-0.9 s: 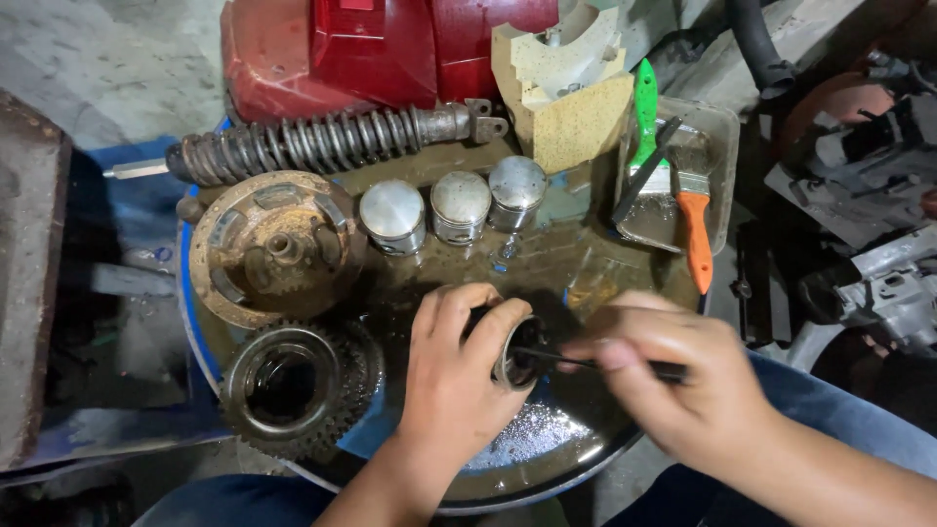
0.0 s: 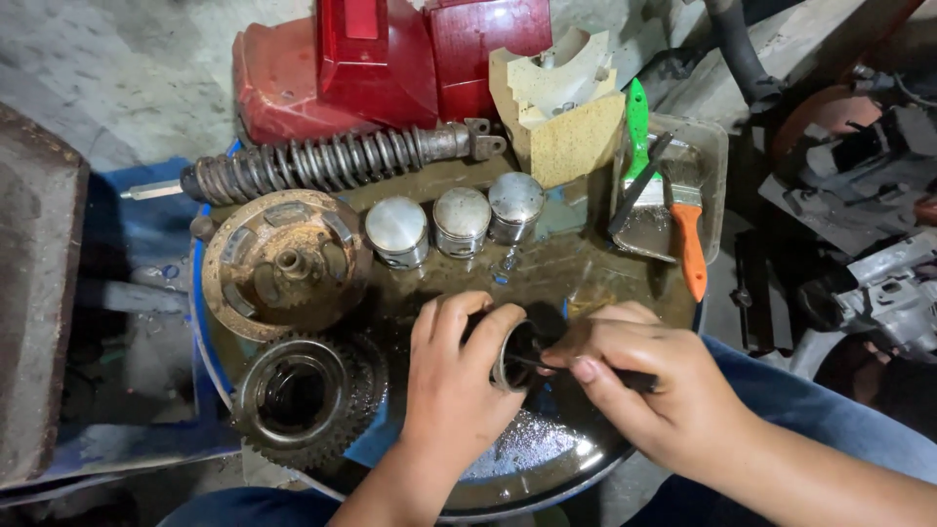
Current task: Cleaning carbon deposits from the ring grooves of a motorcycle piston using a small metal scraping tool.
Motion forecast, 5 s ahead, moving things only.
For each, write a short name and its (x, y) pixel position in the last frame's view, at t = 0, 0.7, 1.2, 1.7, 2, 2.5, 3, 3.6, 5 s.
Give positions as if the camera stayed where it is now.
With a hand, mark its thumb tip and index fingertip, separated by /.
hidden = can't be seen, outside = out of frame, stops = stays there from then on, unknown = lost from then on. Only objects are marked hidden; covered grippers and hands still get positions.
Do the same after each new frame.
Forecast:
thin black-handled scraping tool: (580, 370) (581, 379) (597, 380) (622, 374) (601, 375) (625, 376) (593, 383) (617, 374) (587, 383)
left hand: (529, 355)/(519, 312) (522, 358)/(522, 315) (522, 354)/(523, 312) (536, 360)/(521, 312) (519, 360)/(520, 313) (540, 365)/(523, 315) (514, 370)/(529, 320) (529, 366)/(524, 316) (509, 385)/(529, 319)
right hand: (575, 364)/(550, 366) (574, 379)/(544, 367) (594, 375)/(563, 370) (635, 351)/(591, 368) (601, 369)/(573, 370) (634, 359)/(590, 366) (582, 376)/(550, 370) (617, 359)/(577, 371) (581, 373)/(550, 378)

